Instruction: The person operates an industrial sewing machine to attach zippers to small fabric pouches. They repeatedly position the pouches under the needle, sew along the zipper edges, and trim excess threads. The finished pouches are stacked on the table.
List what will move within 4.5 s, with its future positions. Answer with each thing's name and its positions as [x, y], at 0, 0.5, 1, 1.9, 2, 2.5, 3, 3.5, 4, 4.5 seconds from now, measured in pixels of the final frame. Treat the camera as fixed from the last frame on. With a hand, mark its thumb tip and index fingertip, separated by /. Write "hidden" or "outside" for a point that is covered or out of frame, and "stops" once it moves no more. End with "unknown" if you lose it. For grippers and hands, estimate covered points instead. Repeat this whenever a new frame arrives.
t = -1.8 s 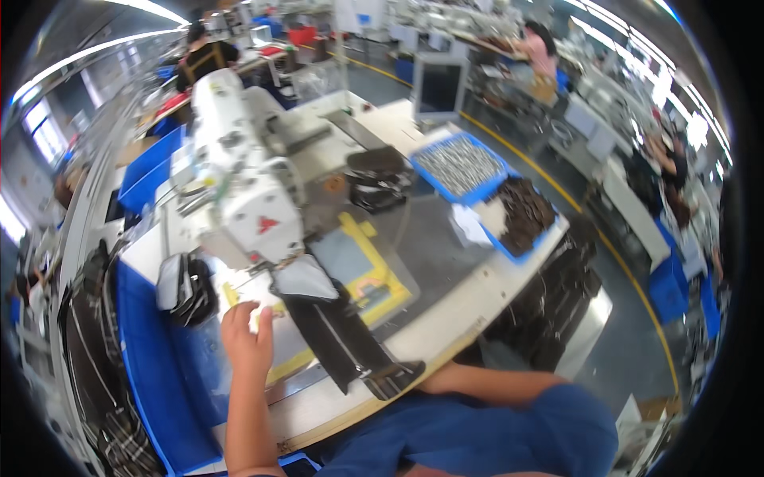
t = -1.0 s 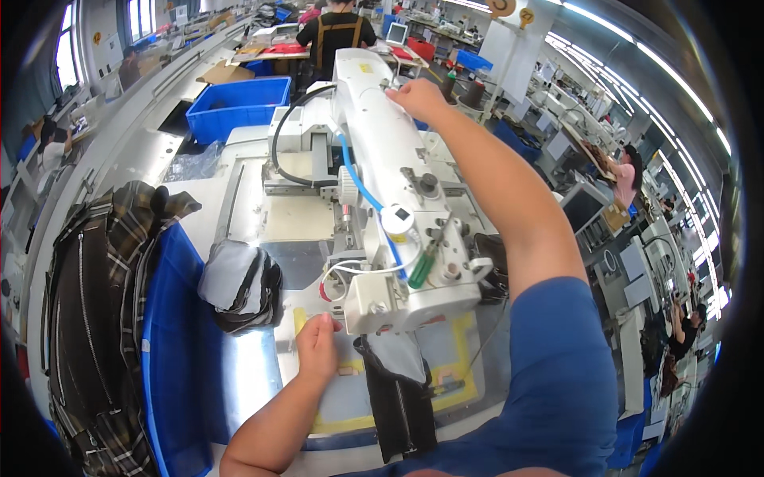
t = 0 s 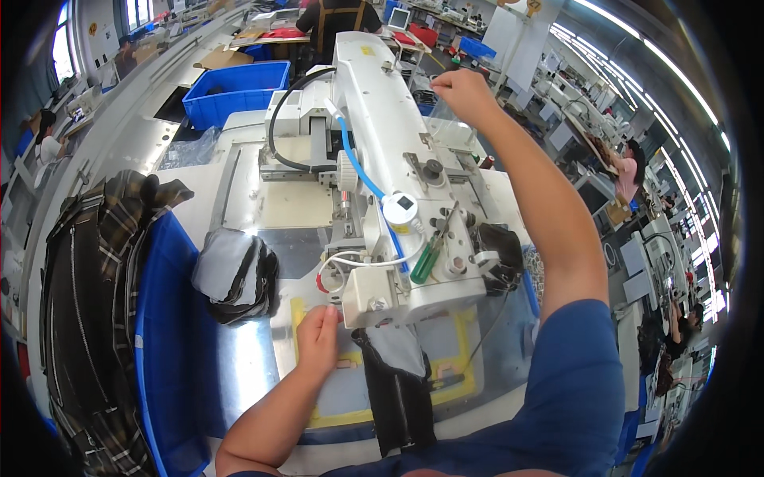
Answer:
left hand: [331, 309]/[337, 323] [330, 311]/[332, 327] [332, 310]/[337, 325] [339, 311]/[338, 326] [341, 310]/[339, 325] [344, 311]/[343, 325] [343, 310]/[342, 324] [344, 311]/[343, 323] [347, 312]/[344, 323] [341, 313]/[341, 322]
right hand: [433, 90]/[434, 86] [462, 186]/[456, 175] [427, 166]/[432, 162] [442, 149]/[445, 145] [429, 150]/[434, 147] [443, 147]/[449, 145] [434, 147]/[441, 146] [439, 142]/[446, 138] [447, 145]/[453, 144] [437, 178]/[467, 173]

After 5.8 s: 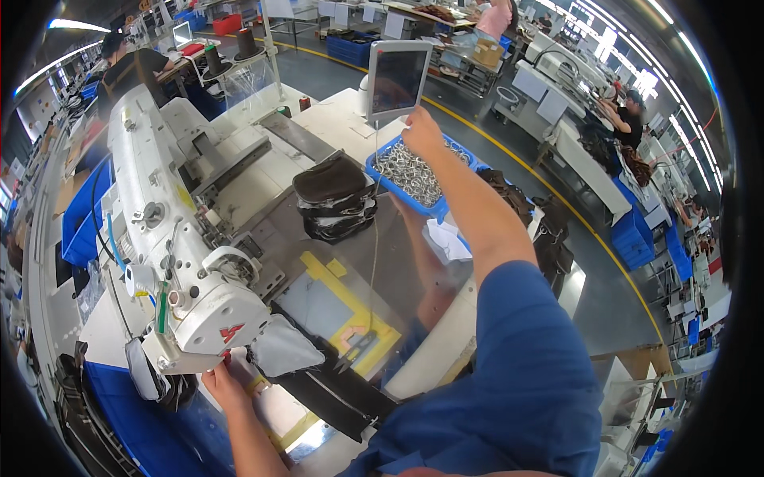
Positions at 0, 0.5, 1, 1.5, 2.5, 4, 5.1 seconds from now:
dark zippered fabric pouch: [320, 382] [320, 382] [320, 382] [320, 382] [320, 382] [332, 366] [325, 366]
left hand: [212, 353]/[221, 353] [213, 354]/[224, 356] [213, 350]/[224, 351] [226, 343]/[234, 344] [254, 339]/[250, 327] [267, 343]/[268, 330] [265, 347]/[257, 339]
right hand: [407, 131]/[409, 123] [410, 115]/[421, 89] [402, 111]/[421, 77] [410, 102]/[426, 73] [414, 98]/[431, 71] [292, 299]/[301, 294] [288, 303]/[296, 298]

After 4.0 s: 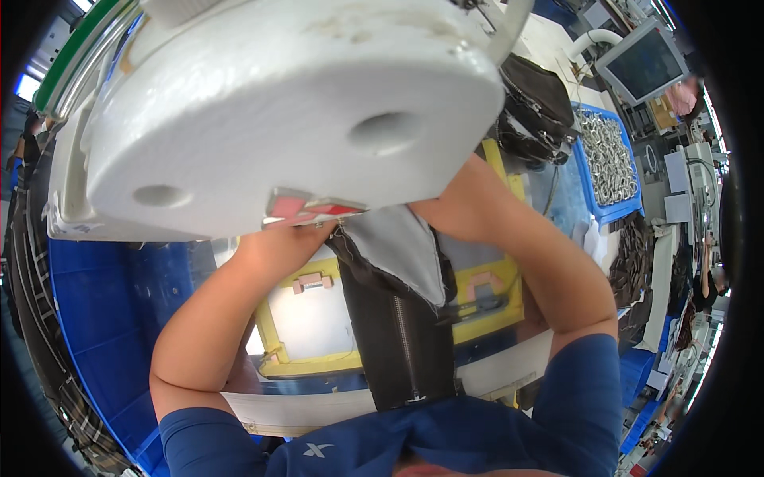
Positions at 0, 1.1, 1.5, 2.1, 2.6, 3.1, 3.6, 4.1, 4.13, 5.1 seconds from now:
dark zippered fabric pouch: [398, 312] [395, 312] [403, 322] [408, 327] [396, 329] [392, 331] [388, 331] [404, 327] [405, 326] [431, 347]
dark metal thread snips: [475, 306] [475, 306] [475, 306] [475, 306] [475, 306] [475, 306] [475, 306] [475, 306] [475, 306] [524, 288]
left hand: [323, 221]/[333, 203] [320, 228]/[315, 209] [386, 312]/[373, 268] [384, 317]/[385, 254] [368, 323]/[369, 253] [368, 324]/[365, 254] [369, 325]/[362, 257] [381, 326]/[388, 257] [382, 326]/[390, 257] [388, 301]/[407, 286]
right hand: [405, 188]/[418, 188] [400, 190]/[410, 189] [398, 192]/[411, 190] [394, 189]/[411, 189] [382, 193]/[392, 192] [397, 195]/[382, 183] [391, 193]/[379, 179] [411, 187]/[408, 181] [412, 187]/[411, 183] [533, 297]/[544, 282]

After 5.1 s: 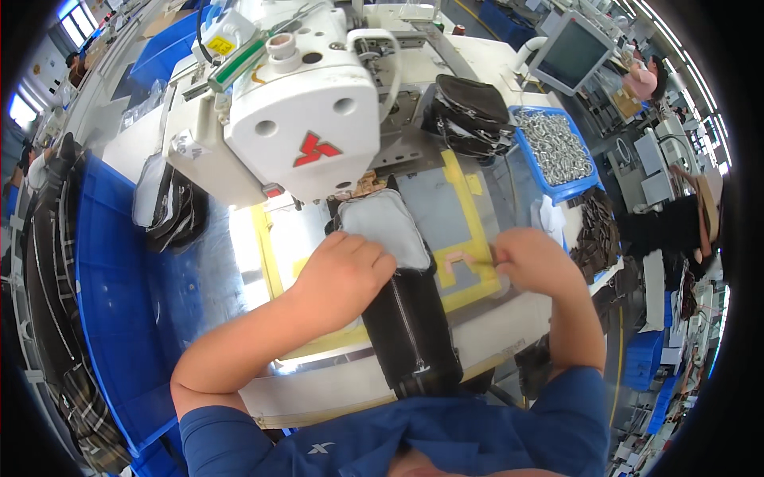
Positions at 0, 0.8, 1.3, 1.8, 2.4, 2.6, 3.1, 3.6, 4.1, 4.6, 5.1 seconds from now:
dark zippered fabric pouch: [401, 298] [347, 354] [377, 367] [456, 323] [331, 259] [290, 235] [295, 241] [379, 315] [398, 304] [414, 301] [412, 302]
dark metal thread snips: [487, 262] [521, 232] stops
left hand: [367, 278]/[380, 262] [386, 363]/[391, 335] [372, 383]/[369, 374] [385, 369]/[382, 310] unknown
right hand: [498, 271]/[505, 255] outside unknown

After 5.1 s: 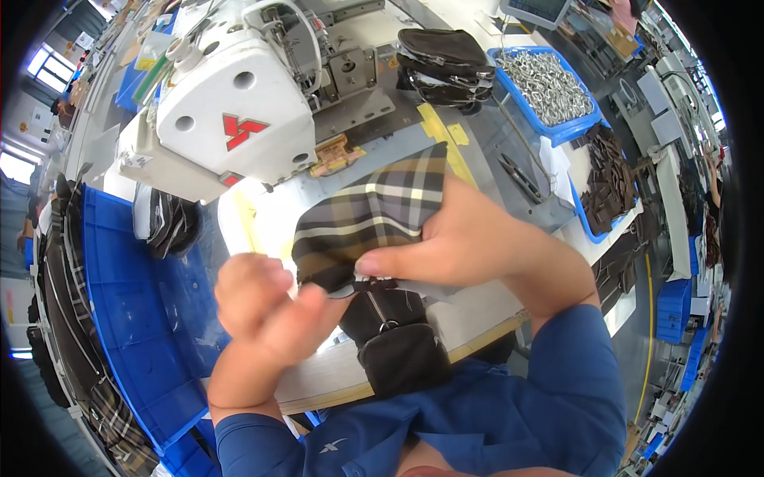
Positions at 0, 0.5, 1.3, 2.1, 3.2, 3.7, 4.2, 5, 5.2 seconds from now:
dark zippered fabric pouch: [382, 268] [385, 269] [384, 271] [353, 268] [372, 333] [352, 321] [349, 319] [365, 331] [369, 338]
left hand: [355, 272]/[334, 270] [349, 302]/[368, 295] [352, 306]/[376, 308] [338, 301]/[341, 303] [334, 323]/[343, 338] [344, 397]/[301, 352] [325, 342]/[324, 337] [347, 330]/[336, 331] [355, 352]/[341, 318]
right hand: [370, 268]/[346, 225] [369, 275]/[344, 235] [370, 292]/[342, 245] [377, 275]/[344, 175] [387, 308]/[357, 300] [393, 324]/[380, 307] [395, 336]/[381, 319] [399, 336]/[383, 322] [393, 320]/[382, 309]

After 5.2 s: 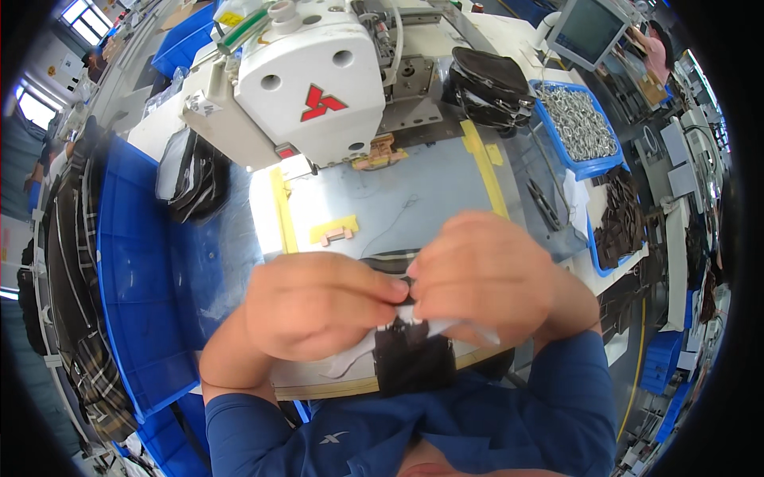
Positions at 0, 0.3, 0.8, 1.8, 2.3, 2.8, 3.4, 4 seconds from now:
dark zippered fabric pouch: [406, 324] [410, 307] [405, 313] [404, 288] [404, 271] [406, 262] stops
left hand: [389, 336]/[380, 302] [382, 327]/[391, 243] [389, 272]/[392, 256] [391, 192]/[385, 183] [392, 245]/[370, 182] [399, 253]/[383, 184] [396, 261]/[385, 192] [395, 265]/[384, 191]
right hand: [430, 309]/[425, 296] [409, 264]/[415, 243] [412, 274]/[408, 249] [399, 183]/[399, 190] [396, 178]/[414, 180] [403, 186]/[414, 165] [404, 242]/[397, 197] [402, 242]/[398, 195]

